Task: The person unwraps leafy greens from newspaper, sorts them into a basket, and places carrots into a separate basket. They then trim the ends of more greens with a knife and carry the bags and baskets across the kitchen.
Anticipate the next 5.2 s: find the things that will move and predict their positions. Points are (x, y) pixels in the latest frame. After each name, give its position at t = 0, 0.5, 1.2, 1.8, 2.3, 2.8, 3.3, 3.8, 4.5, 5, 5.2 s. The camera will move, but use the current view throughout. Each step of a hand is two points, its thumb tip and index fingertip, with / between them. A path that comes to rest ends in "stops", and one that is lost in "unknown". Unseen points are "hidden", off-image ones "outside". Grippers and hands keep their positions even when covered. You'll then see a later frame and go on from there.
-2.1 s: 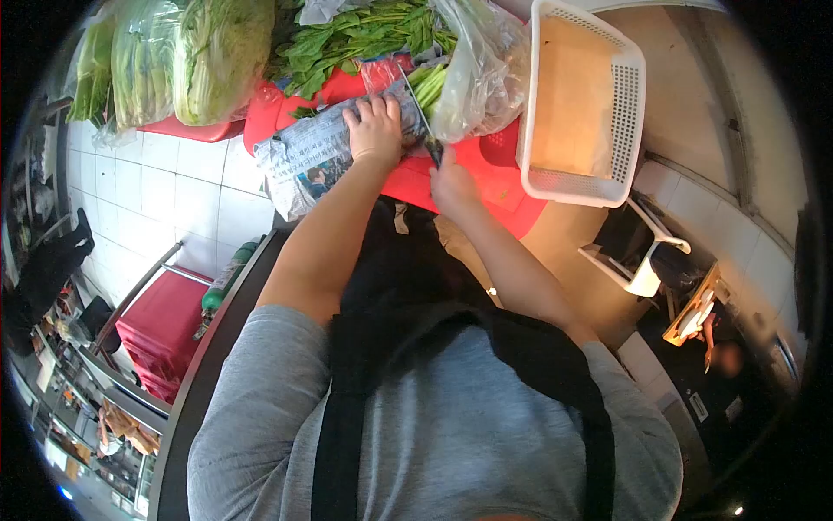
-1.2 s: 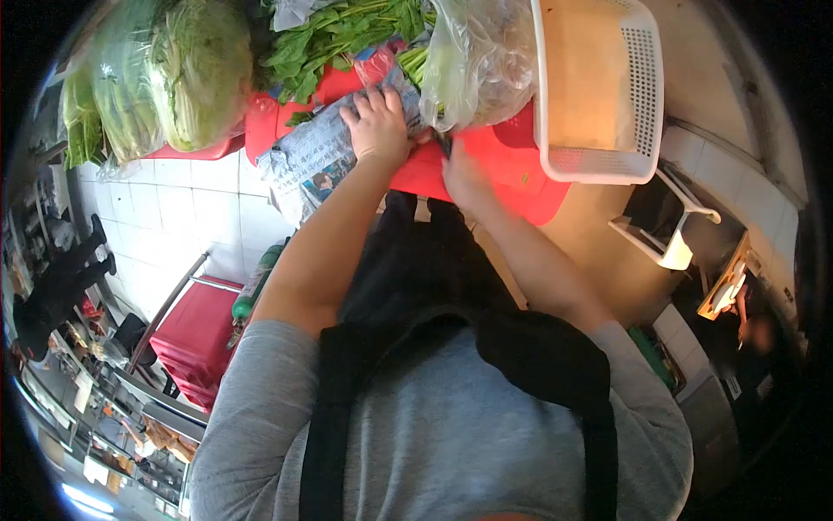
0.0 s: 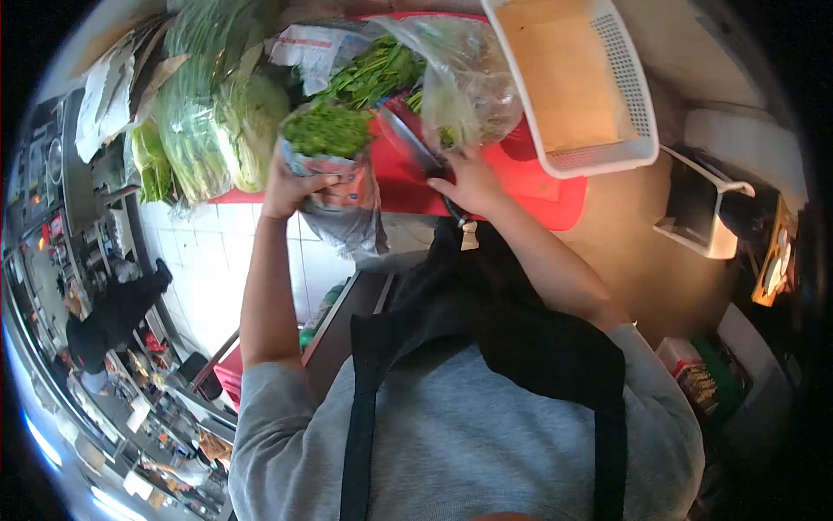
black-handled kitchen knife: (419, 150) (437, 176) stops
newspaper wrapper: (341, 193) (562, 105) (579, 82) (575, 86) (580, 87) (575, 89) (579, 75) (569, 87) (588, 88) (579, 91) (593, 89)
large bunch of leafy greens: (328, 137) (563, 75) (577, 70) (575, 70) (569, 48) (573, 71) (576, 62) (563, 76) (571, 81) (554, 93) (563, 99)
left hand: (335, 179)/(315, 131) (581, 3)/outside (566, 31)/(563, 26) (563, 10)/(560, 9) outside (507, 19)/(507, 20) (554, 124)/(555, 116) (407, 110)/(397, 103) (583, 72)/(545, 76) (571, 105)/(527, 79) (575, 101)/(537, 67)
right hand: (432, 184)/(445, 150) (614, 77)/(564, 62) (585, 85)/(598, 55) (575, 58)/(592, 40) (587, 80)/(601, 56) (584, 67)/(600, 45) (587, 120)/(573, 101) (587, 81)/(604, 64) (595, 72)/(590, 67) (575, 115)/(594, 86) (604, 90)/(616, 78)

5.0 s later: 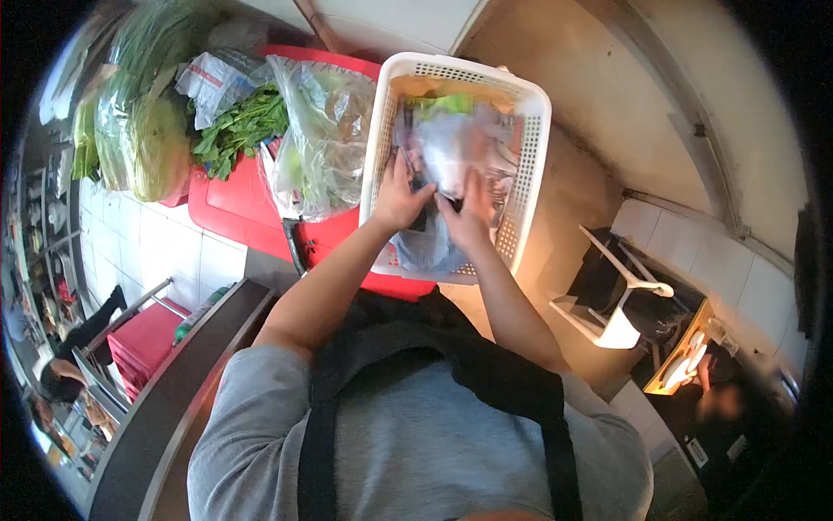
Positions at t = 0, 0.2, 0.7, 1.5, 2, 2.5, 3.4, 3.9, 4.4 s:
newspaper wrapper: (445, 176) (456, 179) (485, 178) (488, 209) (512, 209) (388, 224) (412, 250) (393, 270) (397, 261)
large bunch of leafy greens: (445, 163) (452, 171) (428, 140) (428, 140) (428, 140) (428, 140) (422, 156) (437, 171) (435, 164)
left hand: (434, 188)/(398, 151) (435, 186)/(401, 144) (490, 216)/(488, 211) (459, 198)/(458, 185) (438, 212)/(449, 178) (376, 202)/(373, 176) (403, 233)/(404, 193) (396, 219)/(417, 165) (390, 214)/(411, 176)
right hand: (436, 199)/(475, 170) (479, 179)/(506, 166) (484, 202)/(503, 185) (501, 205)/(514, 178) (448, 215)/(460, 198) (438, 217)/(427, 196) (472, 188)/(505, 169) (404, 218)/(419, 182) (435, 211)/(466, 184)

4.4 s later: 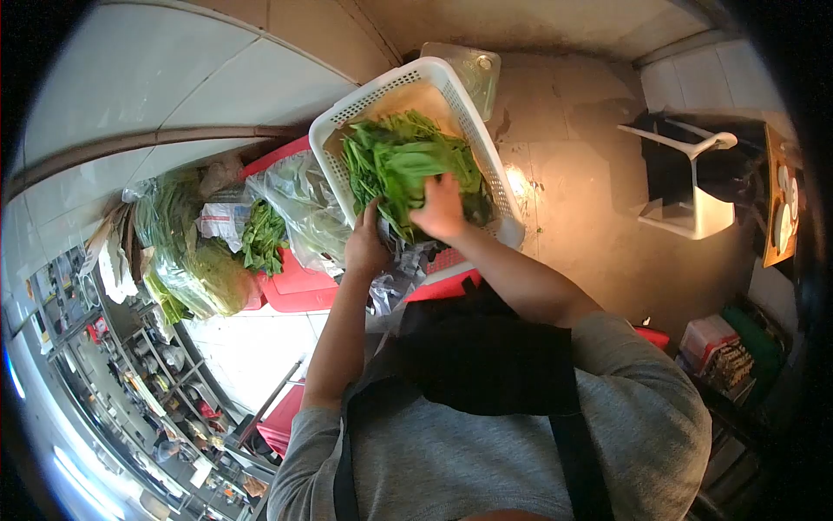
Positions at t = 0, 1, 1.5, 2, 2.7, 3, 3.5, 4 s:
newspaper wrapper: (397, 271) (388, 273) (366, 287) (303, 296) (287, 270) stops
left hand: (380, 237)/(375, 200) (389, 241)/(397, 203) (371, 277)/(345, 238) (321, 292)/(317, 282) (286, 267)/(264, 262) (297, 230)/(266, 217) (406, 212)/(398, 183) (401, 215)/(395, 187)
right hand: (412, 213)/(424, 175) (457, 146)/(448, 139) (403, 97)/(402, 90) (319, 286)/(306, 276) (421, 130)/(427, 113) (428, 148)/(432, 132) (447, 148)/(445, 143) (446, 111)/(449, 105)

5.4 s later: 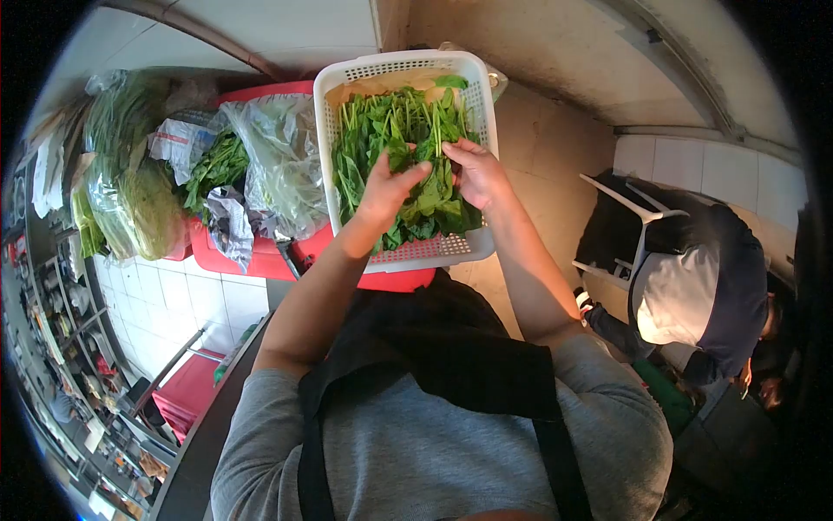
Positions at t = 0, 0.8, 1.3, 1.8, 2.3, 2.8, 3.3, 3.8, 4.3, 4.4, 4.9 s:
large bunch of leafy greens: (406, 165) (363, 173) (387, 170) (400, 168) (406, 161) (406, 163) (400, 160) (400, 159) (417, 163) (413, 164) (396, 163)
left hand: (426, 169)/(415, 150) (219, 237)/(213, 230) (261, 196)/(239, 173) (358, 207)/(364, 185) (355, 209)/(365, 188) (395, 194)/(402, 161) (380, 199)/(378, 169) (385, 194)/(377, 138) (396, 171)/(380, 128) (404, 181)/(408, 143) (384, 178)/(371, 146)
right hand: (443, 143)/(447, 147) (373, 192)/(361, 178) (384, 177)/(413, 137) (431, 158)/(451, 135) (399, 188)/(381, 153) (408, 185)/(419, 154) (426, 164)/(449, 153) (385, 183)/(407, 152) (377, 201)/(405, 158) (377, 207)/(387, 167) (394, 176)/(410, 148)

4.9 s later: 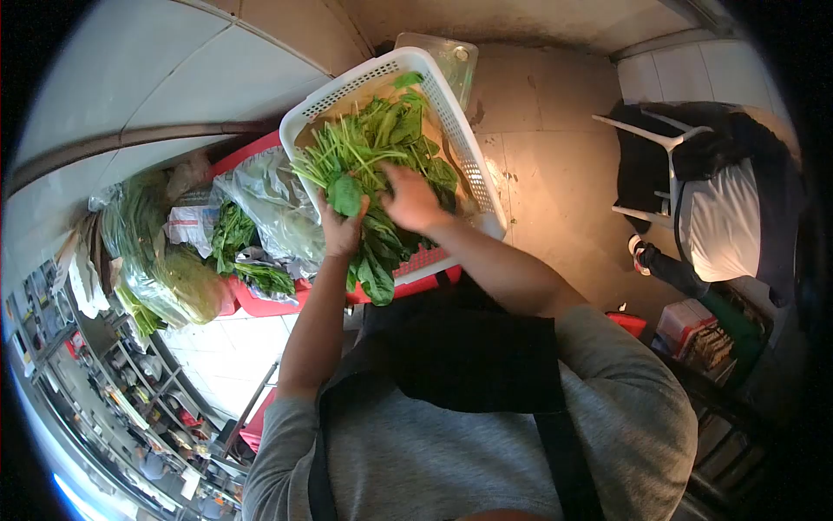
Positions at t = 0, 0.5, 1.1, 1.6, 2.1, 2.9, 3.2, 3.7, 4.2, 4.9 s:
left hand: (369, 202)/(349, 175) (369, 193)/(336, 171) (368, 197)/(336, 171) (368, 199)/(336, 172) (367, 198)/(335, 174) (366, 197)/(334, 172) (367, 198)/(334, 172) (382, 197)/(338, 165) (393, 222)/(368, 188) (382, 219)/(326, 199)
right hand: (380, 196)/(387, 162) (417, 168)/(411, 161) (421, 150)/(414, 129) (414, 137)/(420, 125) (439, 128)/(444, 124) (421, 135)/(430, 129) (418, 132)/(414, 124) (435, 110)/(437, 101) (471, 129)/(471, 114) (437, 148)/(439, 127)

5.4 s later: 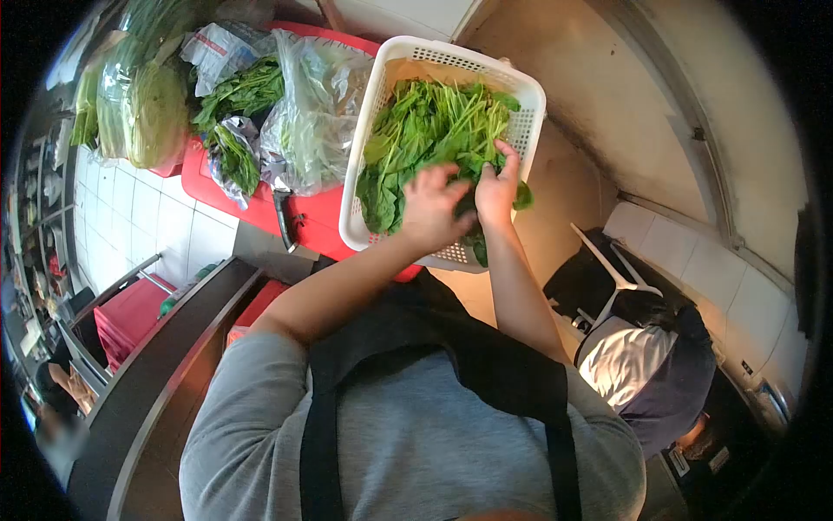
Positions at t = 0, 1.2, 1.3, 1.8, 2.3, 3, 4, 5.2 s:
large bunch of leafy greens: (436, 150) (443, 152) (440, 156) (447, 161) (445, 156) (428, 158) (432, 162) (408, 163)
left hand: (468, 216)/(459, 169) (453, 194)/(437, 161) (478, 203)/(462, 170) (442, 181)/(414, 160) (437, 185)/(426, 144) (440, 205)/(441, 170) (413, 217)/(426, 184) (385, 248)/(391, 217)
right hand: (491, 165)/(499, 143) (476, 169)/(493, 156) (485, 168)/(496, 158) (488, 165)/(494, 159) (477, 171)/(487, 155) (477, 158)/(479, 134) (421, 127)/(436, 115) (423, 89)/(422, 80)

